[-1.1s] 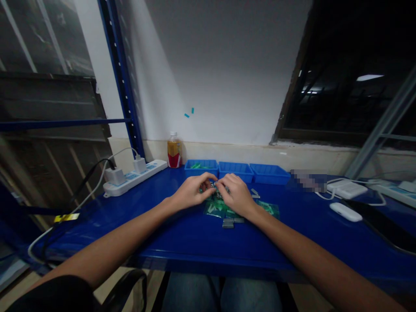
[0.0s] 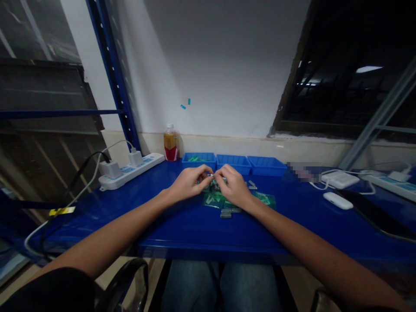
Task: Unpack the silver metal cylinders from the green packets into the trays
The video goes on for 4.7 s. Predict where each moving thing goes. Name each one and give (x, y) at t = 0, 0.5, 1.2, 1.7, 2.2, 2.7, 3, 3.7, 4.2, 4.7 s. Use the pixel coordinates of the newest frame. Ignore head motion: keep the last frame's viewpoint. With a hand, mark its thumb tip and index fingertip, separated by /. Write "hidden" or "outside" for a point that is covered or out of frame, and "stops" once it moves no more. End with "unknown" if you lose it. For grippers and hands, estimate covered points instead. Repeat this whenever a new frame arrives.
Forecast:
silver metal cylinder: (213, 175) (215, 174) (249, 162) (249, 162) (265, 161) hidden hidden hidden hidden hidden
left hand: (212, 179)/(212, 176) (205, 174)/(205, 179) (191, 179)/(196, 176) (197, 175)/(203, 170) (197, 176)/(204, 170) (212, 176)/(212, 169) (212, 176)/(213, 173) (212, 175)/(210, 185) (209, 180)/(212, 177) (210, 174)/(210, 177)
right hand: (216, 176)/(215, 181) (217, 174)/(217, 175) (250, 162)/(250, 163) (249, 164)/(249, 163) (265, 162)/(265, 161) (212, 180)/(211, 178) (214, 178)/(216, 181) (214, 179)/(212, 177) (215, 175)/(216, 182) (213, 178)/(211, 176)

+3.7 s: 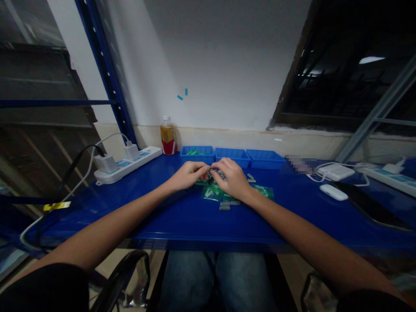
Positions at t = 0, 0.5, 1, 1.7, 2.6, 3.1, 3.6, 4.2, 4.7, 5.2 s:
green plastic packet: (201, 180) (201, 180) (201, 180) (201, 180) hidden hidden hidden hidden (199, 179) (199, 171)
silver metal cylinder: (211, 168) (212, 168) (210, 167) (262, 156) hidden hidden hidden hidden hidden hidden
silver metal cylinder: hidden hidden hidden hidden (209, 172) (211, 169) (211, 169) (211, 167) (239, 150) (261, 154)
left hand: (211, 168)/(209, 178) (208, 173)/(211, 170) (209, 167)/(209, 170) (194, 172)/(194, 171) (210, 180)/(210, 180) (210, 175)/(212, 169) (209, 171)/(211, 173) (209, 170)/(210, 170) (204, 187)/(208, 175) (199, 164)/(199, 165)
right hand: (212, 172)/(210, 170) (213, 168)/(214, 176) (212, 171)/(210, 169) (261, 156)/(262, 157) (213, 178)/(208, 176) (212, 171)/(213, 171) (213, 173)/(209, 171) (213, 170)/(212, 169) (240, 152)/(240, 153) (260, 153)/(263, 155)

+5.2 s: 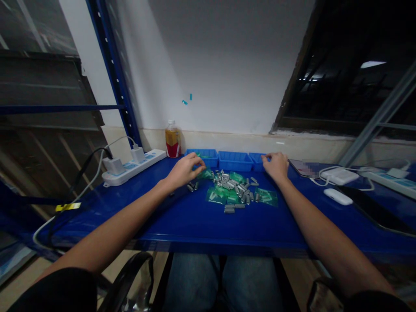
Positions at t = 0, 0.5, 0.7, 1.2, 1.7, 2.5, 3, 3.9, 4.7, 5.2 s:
green plastic packet: (205, 174) (216, 174) (218, 168) (207, 163) (216, 140) (202, 156) stops
silver metal cylinder: hidden hidden hidden hidden hidden hidden (210, 167) (243, 149) hidden hidden
left hand: (204, 167)/(203, 168) (216, 173)/(217, 172) (214, 172)/(217, 172) (212, 165)/(210, 164) (198, 164)/(202, 162) (203, 166)/(199, 164) (211, 170)/(210, 167) (203, 177)/(206, 174) (209, 169)/(209, 172) (212, 176)/(206, 184)
right hand: (264, 156)/(266, 158) (218, 165)/(218, 164) (221, 166)/(221, 166) (211, 179)/(209, 174) (221, 145)/(216, 143) (209, 174)/(206, 167) (211, 169)/(211, 172) (245, 148)/(244, 151) (213, 170)/(209, 166) (211, 176)/(210, 176)

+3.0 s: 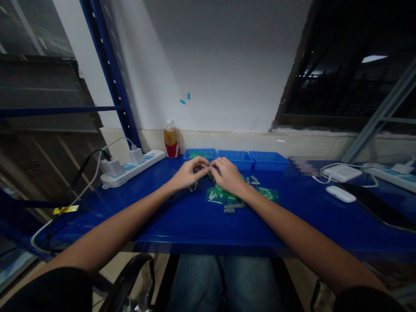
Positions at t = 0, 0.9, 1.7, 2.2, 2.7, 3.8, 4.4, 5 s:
silver metal cylinder: (209, 167) (242, 148) hidden hidden hidden hidden hidden hidden
silver metal cylinder: hidden hidden (207, 168) (208, 173) (210, 167) (264, 154) hidden hidden
left hand: (210, 170)/(209, 167) (202, 177)/(205, 174) (208, 169)/(208, 172) (211, 176)/(206, 184) (209, 172)/(211, 168) (202, 180)/(201, 179) (209, 172)/(204, 167) (208, 173)/(209, 170)
right hand: (210, 169)/(210, 172) (244, 147)/(243, 150) (212, 169)/(208, 166) (210, 176)/(209, 176) (210, 166)/(213, 174) (261, 154)/(263, 156) (209, 175)/(208, 173) (211, 168)/(213, 174)

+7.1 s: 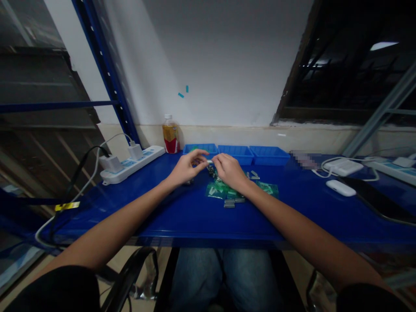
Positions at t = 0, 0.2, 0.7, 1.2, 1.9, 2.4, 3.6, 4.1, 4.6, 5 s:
silver metal cylinder: (210, 161) (211, 161) (229, 150) (247, 148) hidden hidden hidden hidden hidden hidden
silver metal cylinder: hidden hidden hidden (193, 175) (207, 163) (218, 154) (212, 159) (213, 157) (251, 148) (268, 147)
left hand: (209, 164)/(209, 156) (209, 162)/(209, 161) (192, 181)/(195, 174) (194, 177)/(192, 177) (198, 172)/(197, 161) (215, 159)/(216, 155) (213, 164)/(214, 157) (208, 160)/(208, 166) (199, 175)/(199, 174) (200, 175)/(199, 174)
right hand: (213, 160)/(212, 165) (213, 160)/(212, 166) (229, 152)/(231, 153) (246, 149)/(248, 149) (213, 159)/(213, 161) (222, 151)/(223, 160) (217, 156)/(218, 165) (216, 159)/(217, 160) (248, 149)/(249, 149) (264, 147)/(265, 147)

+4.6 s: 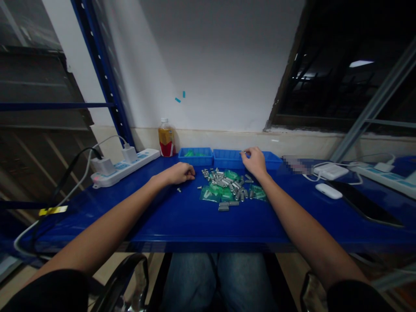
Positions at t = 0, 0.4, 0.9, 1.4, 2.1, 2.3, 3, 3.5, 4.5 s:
silver metal cylinder: (245, 153) (261, 152) (258, 148) hidden hidden hidden hidden hidden hidden
silver metal cylinder: hidden hidden hidden (207, 176) (209, 166) (211, 167) (221, 155) (262, 153) hidden
left hand: (193, 179)/(194, 178) (195, 179)/(194, 178) (200, 178)/(202, 175) (206, 178)/(208, 178) (208, 165)/(210, 164) (211, 171)/(212, 167) (196, 180)/(198, 176) (191, 185)/(191, 185) (200, 177)/(207, 173)
right hand: (242, 153)/(243, 154) (257, 152)/(258, 152) (254, 149)/(255, 149) (243, 155)/(241, 156) (212, 167)/(212, 172) (212, 165)/(213, 172) (223, 155)/(222, 160) (260, 152)/(259, 155) (256, 157)/(253, 154)

